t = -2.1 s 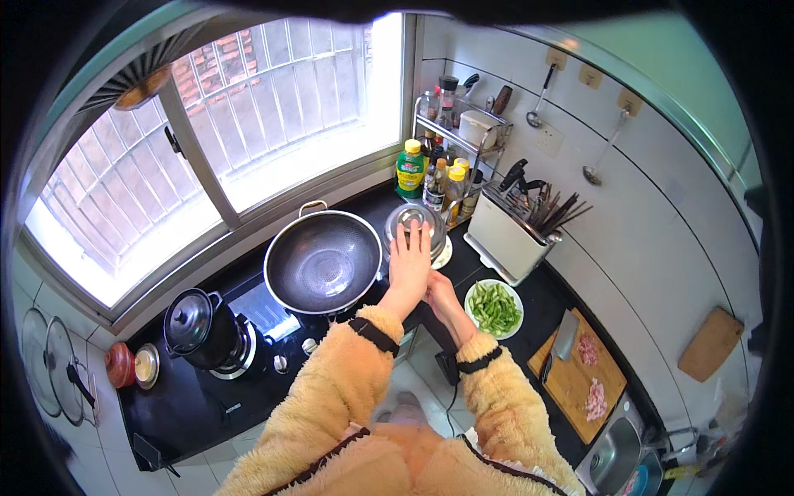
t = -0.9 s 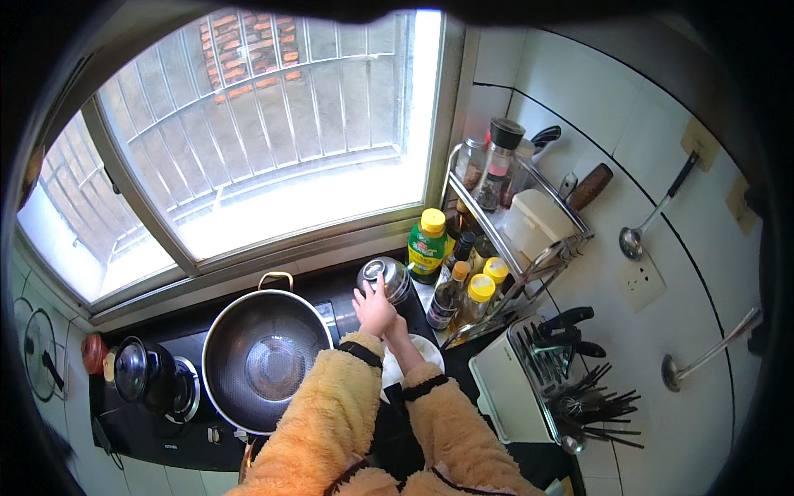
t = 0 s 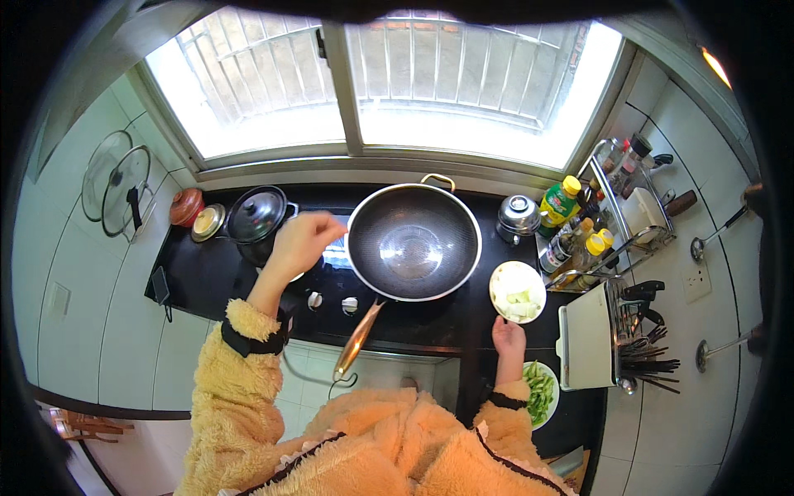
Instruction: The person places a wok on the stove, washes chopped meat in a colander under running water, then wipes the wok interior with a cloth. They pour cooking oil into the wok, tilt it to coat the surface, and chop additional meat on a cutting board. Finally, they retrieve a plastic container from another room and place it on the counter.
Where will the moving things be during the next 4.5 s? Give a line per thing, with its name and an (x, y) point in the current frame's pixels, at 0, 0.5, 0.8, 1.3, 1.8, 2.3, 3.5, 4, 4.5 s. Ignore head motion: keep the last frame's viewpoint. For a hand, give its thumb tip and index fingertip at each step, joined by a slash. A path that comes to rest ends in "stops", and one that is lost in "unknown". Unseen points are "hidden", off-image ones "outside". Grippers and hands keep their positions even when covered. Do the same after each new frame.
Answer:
white dish of chopped onion: (517, 291) (517, 291) (517, 291) (518, 293) (537, 323) stops
left hand: (343, 230)/(338, 233) (354, 303)/(353, 305) (357, 305)/(351, 304) (353, 305)/(350, 306) (353, 306)/(351, 306) (356, 305)/(353, 306) stops
right hand: (509, 317)/(508, 313) (487, 342)/(486, 340) (503, 330)/(498, 329) (509, 318)/(513, 308) (522, 345)/(528, 336) (504, 339)/(499, 337) (372, 356)/(391, 349) (372, 356)/(390, 347) (388, 357)/(404, 350)

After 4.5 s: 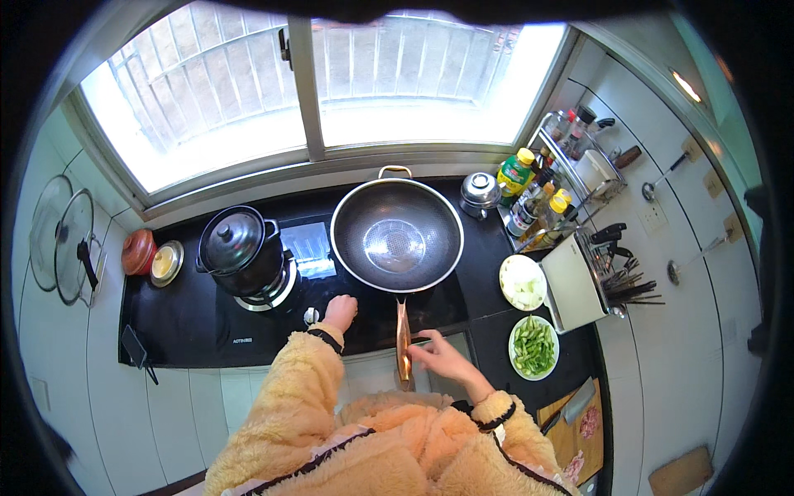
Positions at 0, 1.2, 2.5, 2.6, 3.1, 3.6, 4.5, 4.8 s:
small grey-beige dishcloth: hidden outside outside outside (542, 488) (510, 388) (531, 494) outside
left hand: (353, 308)/(350, 309) (345, 304)/(341, 301) (311, 344)/(305, 330) (321, 405)/(310, 395) (365, 472)/(356, 461) (312, 464)/(303, 456) (374, 453)/(369, 446) (382, 440)/(378, 434)
right hand: (412, 349)/(419, 339) (507, 474)/(501, 472) outside outside (523, 487)/(535, 478) (492, 389)/(501, 375) outside/(517, 493) outside

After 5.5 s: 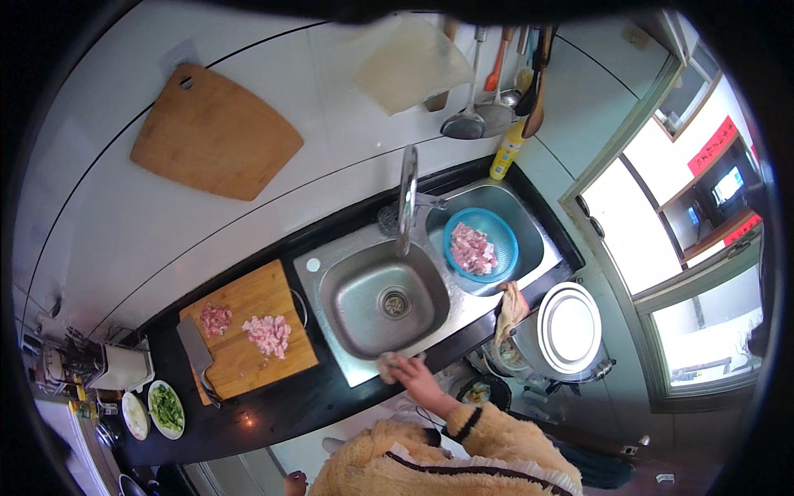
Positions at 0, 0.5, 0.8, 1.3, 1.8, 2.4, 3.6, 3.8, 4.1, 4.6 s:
small grey-beige dishcloth: (392, 366) (451, 342) stops
blue colander of chopped meat: (480, 246) (481, 246) (483, 243) (512, 224) (479, 261) (366, 298) (382, 301) (381, 305) (372, 306) (369, 299)
left hand: (302, 469)/(302, 466) (318, 455)/(319, 453) (329, 457)/(329, 456) (321, 471)/(322, 470) (324, 480)/(326, 480) (315, 482)/(315, 481) (317, 486)/(319, 486) (321, 488)/(323, 488) stops
right hand: (407, 378)/(393, 366) (462, 285)/(469, 269) (481, 258)/(477, 258) (524, 267)/(517, 264) (503, 298)/(508, 291) (402, 331)/(401, 323) (415, 327)/(417, 322) (415, 338)/(419, 332) (410, 339)/(412, 334) (407, 331)/(409, 327)

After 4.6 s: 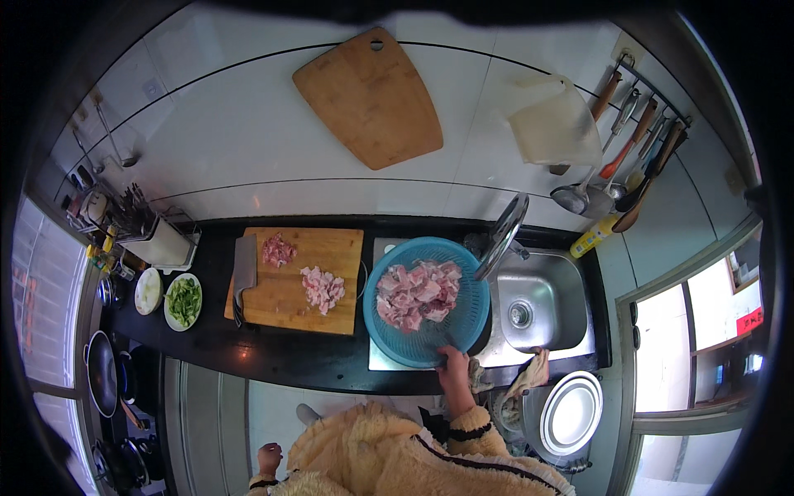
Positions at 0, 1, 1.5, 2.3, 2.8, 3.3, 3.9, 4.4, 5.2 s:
small grey-beige dishcloth: (478, 374) (478, 374) (478, 374) (478, 374) (472, 373) (467, 371) (387, 292) (447, 259) (501, 332)
left hand: (277, 446)/(278, 447) (279, 446)/(281, 448) (279, 446)/(279, 447) (281, 451)/(282, 452) (284, 452)/(284, 453) (288, 451)/(288, 451) (284, 461)/(282, 459) (289, 447)/(287, 446) (296, 435)/(295, 435)
right hand: (443, 346)/(446, 344) (443, 350)/(446, 347) (448, 352)/(456, 350) (444, 339)/(447, 340) (442, 333)/(443, 328) (462, 380)/(469, 360) (395, 305)/(380, 294) (447, 268)/(445, 256) (500, 338)/(501, 336)

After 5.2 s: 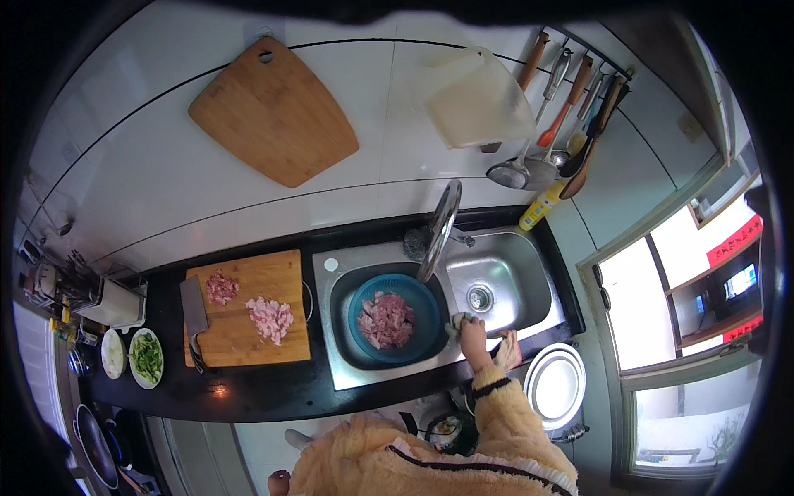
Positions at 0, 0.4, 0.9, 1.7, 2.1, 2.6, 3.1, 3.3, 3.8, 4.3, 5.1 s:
small grey-beige dishcloth: (462, 324) (429, 372) (438, 370) (452, 366) (452, 366) (459, 355) (232, 393) (123, 429) (86, 435) (115, 456) (105, 427)
left hand: (288, 465)/(287, 465) (300, 469)/(298, 469) (307, 488)/(312, 492) (190, 493)/outside (198, 485)/outside (222, 465)/(232, 478) (202, 482)/(210, 481) (162, 495)/(169, 488) (135, 470)/(141, 471) (140, 482)/(145, 480) (141, 480)/(145, 481)
right hand: (463, 328)/(464, 326) (439, 381)/(432, 368) (432, 354)/(429, 340) (289, 465)/(308, 466) (428, 384)/(443, 378) (455, 353)/(471, 346) (238, 375)/(238, 373) (119, 412)/(120, 410) (84, 431)/(85, 425) (128, 448)/(131, 455) (114, 424)/(112, 428)

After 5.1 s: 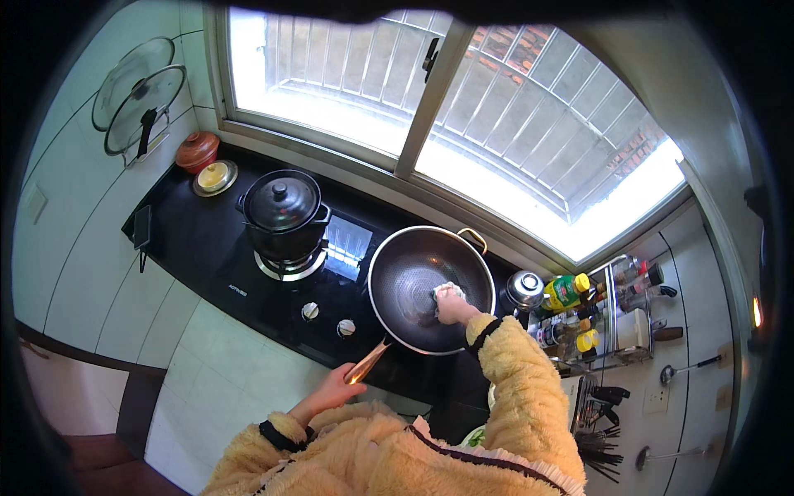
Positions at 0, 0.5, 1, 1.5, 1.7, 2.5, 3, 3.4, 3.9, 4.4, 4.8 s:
small grey-beige dishcloth: (447, 298) (403, 313) (402, 302) (400, 309) (395, 291) (398, 321) (475, 294) (392, 316) (441, 261) (413, 336) (441, 345)
right hand: (441, 312)/(437, 293) (413, 304)/(409, 292) (404, 313)/(402, 302) (407, 328)/(392, 314) (407, 305)/(389, 293) (399, 330)/(393, 326) (473, 316)/(474, 312) (392, 321)/(391, 320) (436, 274)/(431, 262) (413, 341)/(414, 343) (454, 356)/(449, 348)

